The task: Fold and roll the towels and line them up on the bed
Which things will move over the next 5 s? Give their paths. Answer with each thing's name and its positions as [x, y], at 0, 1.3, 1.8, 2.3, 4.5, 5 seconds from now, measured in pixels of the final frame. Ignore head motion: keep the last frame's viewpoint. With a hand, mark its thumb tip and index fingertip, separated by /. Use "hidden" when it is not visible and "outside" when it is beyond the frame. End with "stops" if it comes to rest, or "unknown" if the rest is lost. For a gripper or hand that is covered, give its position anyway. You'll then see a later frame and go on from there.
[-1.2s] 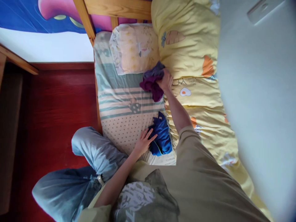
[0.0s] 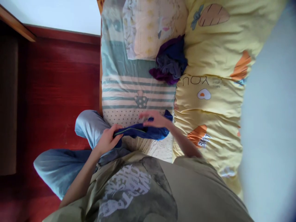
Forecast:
dark blue towel with green trim: [138, 131] [29, 129] [60, 168] [92, 131] [108, 106] [137, 129]
bright blue towel: [167, 118] hidden [175, 107] [178, 53] stops

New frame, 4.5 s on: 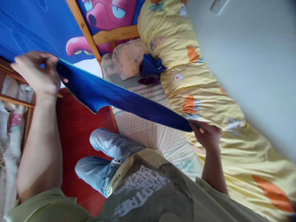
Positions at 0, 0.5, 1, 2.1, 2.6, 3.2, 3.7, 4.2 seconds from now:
dark blue towel with green trim: [118, 99] [144, 107] [141, 118] [138, 111] [141, 110] [136, 111] [131, 114] [134, 114]
right hand: [190, 125]/[190, 122] [184, 128]/[182, 137] unknown

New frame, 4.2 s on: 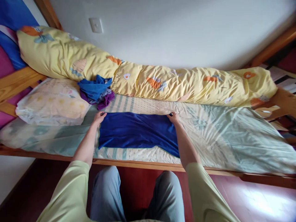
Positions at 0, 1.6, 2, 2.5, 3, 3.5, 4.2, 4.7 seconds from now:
dark blue towel with green trim: [138, 131] [159, 125] [150, 127] [151, 125] [151, 125] [151, 125] [151, 125] [145, 125]
left hand: [107, 113]/[105, 113] [93, 69]/[92, 71] unknown
right hand: [167, 115]/[167, 114] [229, 94]/[227, 96] [182, 111]/[183, 109] [164, 116]/[166, 112] [151, 131]/[152, 123] [178, 139]/[182, 133] [160, 105]/[158, 104] [150, 110]/[149, 107]

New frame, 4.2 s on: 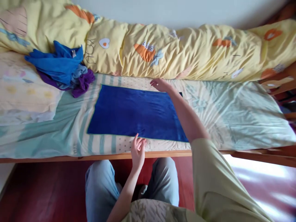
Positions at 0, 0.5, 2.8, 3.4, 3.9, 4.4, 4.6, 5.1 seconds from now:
dark blue towel with green trim: [138, 113] [136, 113] [157, 60] [146, 127] [146, 128] [143, 124] stops
left hand: [143, 141]/[139, 133] [142, 135]/[138, 132] outside/[81, 10] [109, 148]/[118, 145] [114, 131]/[118, 130] [122, 102]/[121, 101] stops
right hand: [153, 86]/[150, 84] [141, 93]/[140, 90] [229, 36]/[234, 35] [178, 154]/[172, 153] [176, 143]/[174, 141] [168, 106]/[170, 106] stops

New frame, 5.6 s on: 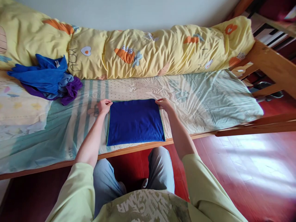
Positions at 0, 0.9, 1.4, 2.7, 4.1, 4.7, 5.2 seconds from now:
left hand: [112, 103]/[111, 103] [111, 129]/[111, 127] [110, 139]/[108, 133] [112, 104]/[114, 103] [121, 146]/[121, 133] [108, 144]/[115, 140] [110, 128]/[110, 126]
right hand: [155, 102]/[157, 102] [163, 125]/[163, 126] [163, 137]/[164, 135] [157, 105]/[156, 102] [155, 141]/[152, 132] [163, 142]/[157, 138] [162, 129]/[162, 130]

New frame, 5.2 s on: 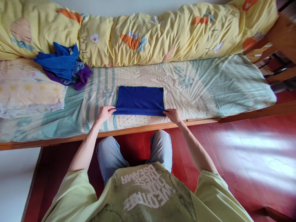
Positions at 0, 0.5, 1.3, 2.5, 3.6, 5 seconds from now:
dark blue towel with green trim: [140, 101] [140, 100] [140, 100] [140, 96] [140, 97] [139, 91]
left hand: [116, 109]/[116, 109] [117, 109]/[117, 107] [114, 112]/[120, 109] [119, 105]/[121, 98] [116, 98]/[116, 95] [120, 90]/[118, 87]
right hand: [162, 110]/[163, 113] [161, 109]/[165, 109] [166, 114]/[160, 111] [160, 107]/[158, 101] [160, 95]/[163, 97] [159, 89]/[161, 89]

